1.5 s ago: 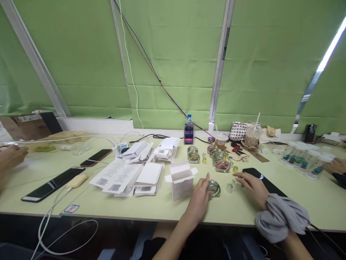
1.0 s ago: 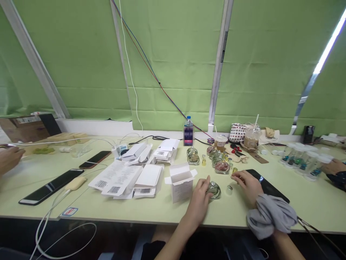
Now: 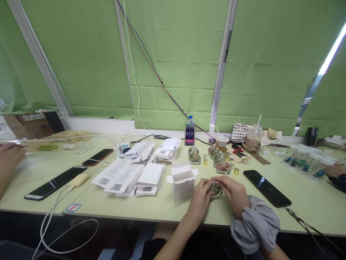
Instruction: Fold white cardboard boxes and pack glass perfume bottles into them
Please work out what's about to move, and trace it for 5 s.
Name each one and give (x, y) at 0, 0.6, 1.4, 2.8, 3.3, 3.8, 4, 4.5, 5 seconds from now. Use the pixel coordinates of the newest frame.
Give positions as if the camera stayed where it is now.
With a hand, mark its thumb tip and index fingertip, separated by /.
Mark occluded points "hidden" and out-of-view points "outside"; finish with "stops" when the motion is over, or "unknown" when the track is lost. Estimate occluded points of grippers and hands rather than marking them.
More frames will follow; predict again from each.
silver bottle cap: (231, 190) (231, 190) (231, 190) (228, 181) (230, 182) (232, 180) (233, 182) (231, 179) (217, 182)
left hand: (212, 192)/(219, 180) (212, 192)/(220, 181) (212, 193)/(216, 174) (212, 199)/(212, 191) stops
right hand: (218, 181)/(213, 181) (218, 182)/(213, 181) (233, 179)/(231, 180) (232, 179)/(229, 175) (233, 178)/(233, 181) (233, 179)/(229, 174) (234, 180)/(233, 181) (232, 179)/(228, 174) (218, 182)/(212, 174)

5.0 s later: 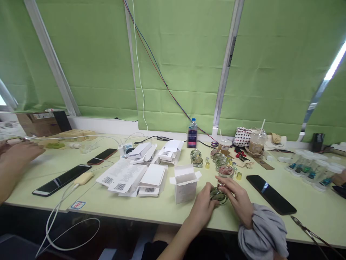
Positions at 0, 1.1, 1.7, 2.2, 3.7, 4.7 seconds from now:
round glass perfume bottle: (218, 196) (219, 195) (220, 197) (219, 196) (216, 173) (188, 183)
silver bottle cap: (221, 186) (221, 188) (221, 188) (221, 189) (226, 170) hidden
left hand: (216, 203)/(215, 195) (215, 203)/(215, 195) (215, 203)/(216, 195) (215, 203)/(216, 195) (181, 189)/(179, 178) (184, 193)/(186, 180)
right hand: (221, 185)/(215, 177) (227, 188)/(217, 179) (222, 187)/(218, 184) (226, 184)/(221, 181) (220, 175)/(218, 163) (197, 186)/(185, 177)

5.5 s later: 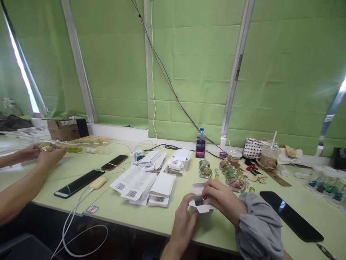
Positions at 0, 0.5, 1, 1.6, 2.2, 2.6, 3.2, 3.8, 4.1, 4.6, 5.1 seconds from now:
round glass perfume bottle: (199, 201) (199, 198) (203, 194) (203, 194) hidden hidden hidden hidden hidden hidden hidden
left hand: (195, 211)/(196, 197) (196, 206)/(199, 194) (196, 202)/(186, 190) (195, 203)/(186, 191) (194, 203)/(188, 187) (193, 202)/(194, 187) (194, 202)/(185, 185) (194, 202)/(196, 191) (194, 202)/(197, 193) (194, 202)/(196, 192) (195, 202)/(193, 190)
right hand: (207, 197)/(204, 200) (207, 195)/(204, 200) (222, 183)/(219, 182) (217, 186)/(212, 190) (210, 186)/(210, 190) (209, 192)/(209, 190) (213, 188)/(213, 183) (209, 188)/(206, 192) (212, 186)/(210, 175) (210, 187)/(207, 177) (207, 192)/(200, 189)

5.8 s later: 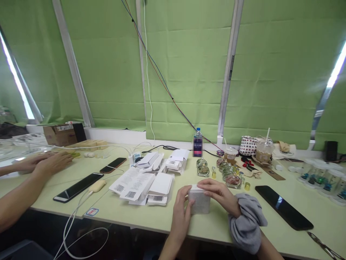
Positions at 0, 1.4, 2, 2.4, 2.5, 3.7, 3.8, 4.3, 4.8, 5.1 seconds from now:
white cardboard perfume box: (200, 200) (202, 201) (206, 194) (207, 194) (207, 194) (190, 173) stops
plain white cardboard insert: (161, 184) (161, 184) (161, 184) (161, 184) (161, 184) (161, 184) (161, 184) (162, 184) (163, 178) (192, 190)
left hand: (192, 198)/(192, 187) (200, 221)/(204, 200) (200, 193)/(200, 176) (201, 196)/(204, 179) (201, 198)/(202, 179) (180, 197)/(185, 188) (171, 193)/(174, 184) (166, 191)/(153, 182) (164, 185)/(151, 178) (193, 202)/(182, 188)
right hand: (204, 191)/(196, 187) (205, 193)/(198, 184) (211, 187)/(201, 182) (214, 188)/(200, 182) (213, 188)/(201, 183) (193, 168)/(188, 164) (193, 168)/(188, 163) (180, 193)/(176, 193) (195, 211)/(188, 209) (203, 190)/(200, 185)

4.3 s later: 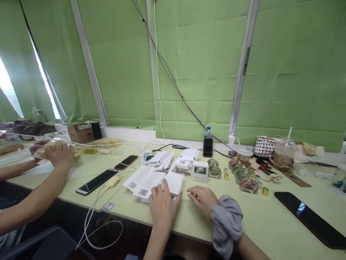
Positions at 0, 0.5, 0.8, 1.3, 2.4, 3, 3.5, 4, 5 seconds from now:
plain white cardboard insert: (174, 183) (174, 177) (205, 190) (224, 204) hidden (233, 193) stops
white cardboard perfume box: (174, 196) (174, 196) (174, 196) (174, 196) (174, 196) (174, 196) (174, 196) (183, 185) (199, 190)
left hand: (177, 190)/(164, 180) (176, 184)/(163, 176) (205, 204)/(194, 188) (184, 193)/(176, 182) unknown
right hand: (191, 192)/(187, 193) (207, 212)/(200, 209) (216, 192)/(212, 186) (232, 197)/(230, 187) (207, 139)/(213, 135) (210, 133)/(213, 130) (225, 174)/(219, 171) (226, 217)/(218, 203) (226, 216)/(222, 198)

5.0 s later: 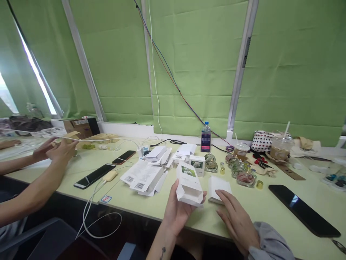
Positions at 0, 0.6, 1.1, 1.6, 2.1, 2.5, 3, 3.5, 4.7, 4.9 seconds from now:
white cardboard perfume box: (190, 184) (213, 192) (211, 194) (210, 195) (208, 192) (208, 192) (208, 190) (208, 190) (207, 192) (207, 192)
left hand: (179, 179)/(192, 177) (202, 197)/(207, 186) (204, 206)/(201, 181) (210, 223)/(200, 182) (209, 216)/(199, 182) (209, 217)/(199, 182) (209, 215)/(201, 181) (211, 230)/(199, 181) (213, 219)/(200, 181) (213, 218)/(199, 182)
right hand: (219, 208)/(215, 191) (225, 211)/(218, 191) (229, 208)/(222, 188) (226, 209)/(221, 191) (233, 209)/(221, 190) (226, 215)/(221, 190) (225, 208)/(220, 189) (225, 208)/(219, 189) (222, 210)/(218, 191) (221, 210)/(217, 191)

